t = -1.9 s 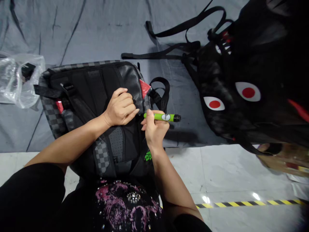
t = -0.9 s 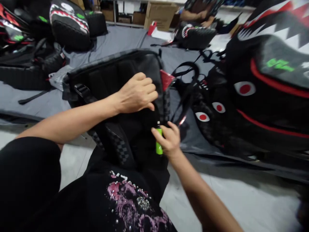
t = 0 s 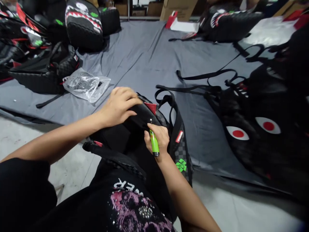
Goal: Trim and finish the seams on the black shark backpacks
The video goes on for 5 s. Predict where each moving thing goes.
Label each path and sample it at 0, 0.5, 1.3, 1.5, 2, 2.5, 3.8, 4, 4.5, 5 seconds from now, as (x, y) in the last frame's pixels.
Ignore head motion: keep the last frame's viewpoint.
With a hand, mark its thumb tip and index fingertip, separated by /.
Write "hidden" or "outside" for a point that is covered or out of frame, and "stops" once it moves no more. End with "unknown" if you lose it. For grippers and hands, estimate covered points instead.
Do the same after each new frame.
black checkered shark backpack: (138, 145) (137, 138) (136, 136) (136, 136) (136, 136) (134, 135) (132, 135) (126, 135) stops
green pen-shaped lighter: (154, 142) (161, 141) (160, 132) (159, 130) (158, 123) (154, 124) (152, 125) (152, 126) (143, 123) (148, 127)
left hand: (135, 115)/(142, 105) (144, 125)/(159, 99) (147, 120)/(159, 100) (147, 120)/(158, 102) (147, 118)/(157, 101) (145, 117)/(153, 101) (144, 113)/(152, 101) (143, 114)/(152, 101) (128, 117)/(147, 96) (127, 111)/(143, 99)
right hand: (147, 133)/(147, 127) (150, 134)/(156, 125) (152, 131)/(149, 124) (151, 128)/(149, 123) (151, 124)/(150, 119) (151, 126)/(143, 120) (147, 124)/(143, 120) (146, 125)/(142, 121) (141, 124)/(137, 118) (145, 127)/(141, 120)

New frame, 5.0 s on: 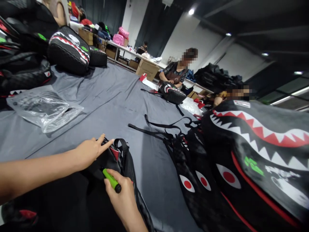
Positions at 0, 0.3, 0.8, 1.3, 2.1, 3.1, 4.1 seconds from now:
black checkered shark backpack: (80, 193) (77, 180) (86, 172) (89, 169) (89, 192) (85, 185) (83, 187)
green pen-shaped lighter: (112, 180) (110, 178) (115, 182) (109, 176) (99, 166) (99, 167) (100, 169)
left hand: (91, 152)/(112, 140) (88, 152)/(111, 137) (88, 153)/(111, 137) (94, 148)/(111, 140) (90, 151)/(108, 130) stops
right hand: (107, 180)/(104, 170) (107, 181)/(106, 168) (111, 185)/(111, 172) unknown

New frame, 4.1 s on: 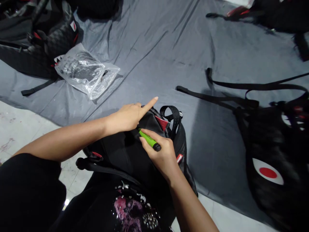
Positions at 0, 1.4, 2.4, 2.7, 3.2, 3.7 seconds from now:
black checkered shark backpack: (135, 155) (131, 154) (131, 147) (134, 155) (138, 168) (139, 162)
green pen-shaped lighter: (150, 140) (156, 143) hidden hidden (243, 140) (166, 131)
clear plastic bag of tags: (87, 72) (84, 72) (176, 81) stops
black and pink card tag: hidden hidden hidden hidden (201, 120) (152, 123)
left hand: (136, 120)/(155, 97) (114, 84)/(105, 76) (187, 103)/(186, 104) (166, 123)/(178, 109) (157, 116)/(162, 103) (125, 133)/(126, 109)
right hand: (142, 137)/(139, 129) (148, 142)/(145, 135) (179, 104)/(179, 104) (183, 108)/(179, 107) (210, 126)/(205, 124) (163, 133)/(155, 130)

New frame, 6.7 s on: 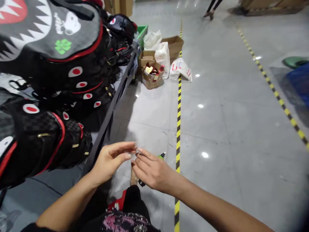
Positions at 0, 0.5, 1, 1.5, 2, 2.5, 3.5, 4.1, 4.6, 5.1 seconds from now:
green pen-shaped lighter: (155, 165) (204, 145) (200, 69) (209, 42) (181, 55) (183, 62) (183, 64) (184, 53) (183, 47) (178, 54)
bunch of red and yellow hang tags: hidden hidden hidden hidden hidden hidden (154, 70) (159, 52) (159, 48) (167, 60)
left hand: (130, 152)/(132, 143) (190, 122)/(182, 123) (187, 57)/(178, 67) (189, 35)/(182, 43) (153, 54)/(153, 57) (153, 65)/(153, 67) (153, 67)/(151, 69) (156, 51)/(155, 53) (159, 46)/(159, 49) (174, 62)/(175, 63)
right hand: (135, 167)/(132, 165) (181, 141)/(172, 140) (180, 75)/(176, 80) (205, 41)/(200, 42) (181, 54)/(177, 56) (182, 62)/(179, 64) (181, 63)/(180, 66) (183, 53)/(181, 56) (184, 46)/(181, 49) (178, 53)/(174, 57)

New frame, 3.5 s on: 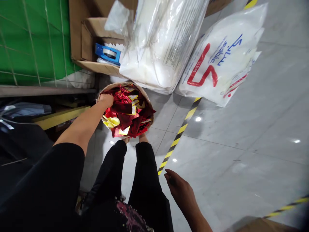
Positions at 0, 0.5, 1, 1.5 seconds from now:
green pen-shaped lighter: (171, 180) (179, 198) (172, 226) outside
bunch of red and yellow hang tags: (115, 111) (104, 106) (68, 194) outside
left hand: (112, 103)/(111, 101) (85, 117)/(87, 116) (55, 226)/(64, 227) outside
right hand: (167, 176)/(165, 171) (174, 198)/(167, 184) outside/(161, 216) outside

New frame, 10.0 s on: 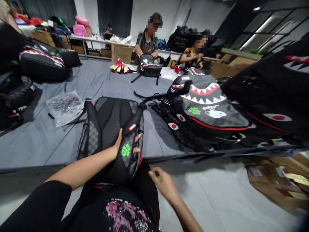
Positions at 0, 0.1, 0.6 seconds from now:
black checkered shark backpack: (112, 139) (119, 142) (126, 140)
green pen-shaped lighter: (158, 175) (180, 173) (157, 152)
left hand: (142, 154)/(142, 138) (144, 160)/(147, 145) (142, 147)/(146, 143)
right hand: (151, 168)/(152, 170) (167, 160)/(164, 157) (152, 147)/(155, 144)

